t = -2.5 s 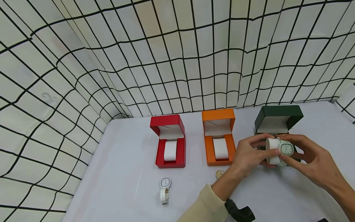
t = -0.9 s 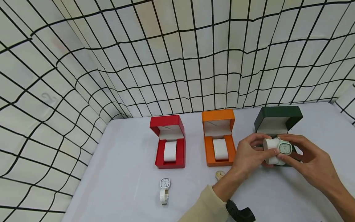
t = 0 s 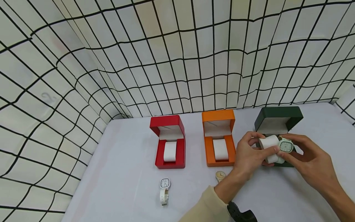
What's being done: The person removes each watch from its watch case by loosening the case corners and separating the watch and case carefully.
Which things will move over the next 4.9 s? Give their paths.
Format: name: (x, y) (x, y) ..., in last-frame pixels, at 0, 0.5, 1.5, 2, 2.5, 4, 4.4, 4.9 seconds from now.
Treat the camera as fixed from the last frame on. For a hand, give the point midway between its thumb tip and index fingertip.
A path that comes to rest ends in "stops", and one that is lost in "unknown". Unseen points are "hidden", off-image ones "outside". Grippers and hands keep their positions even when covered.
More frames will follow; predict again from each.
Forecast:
pale green square-faced watch: (286, 148) (285, 148) (287, 149) (290, 147) (293, 151) (290, 177) (288, 183) (288, 183)
left hand: (265, 144) (265, 140) (264, 139) (262, 137) (260, 136) (257, 137) (258, 138) (261, 139)
right hand: (272, 146) (274, 144) (278, 144) (283, 143) (285, 145) (278, 169) (276, 174) (277, 175)

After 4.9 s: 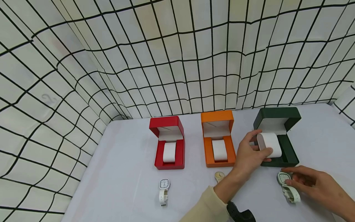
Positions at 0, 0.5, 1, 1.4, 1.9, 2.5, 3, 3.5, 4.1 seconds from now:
white watch cushion: (269, 145) (273, 144) (278, 146) (280, 145) (280, 145) (277, 144) (278, 146) (277, 146) hidden
left hand: (259, 140) (263, 141) (266, 142) (268, 143) (268, 144) (267, 146) (266, 145) (265, 147) unknown
right hand: (276, 175) (282, 161) (281, 144) (280, 142) (280, 142) (277, 143) (276, 143) (274, 144) unknown

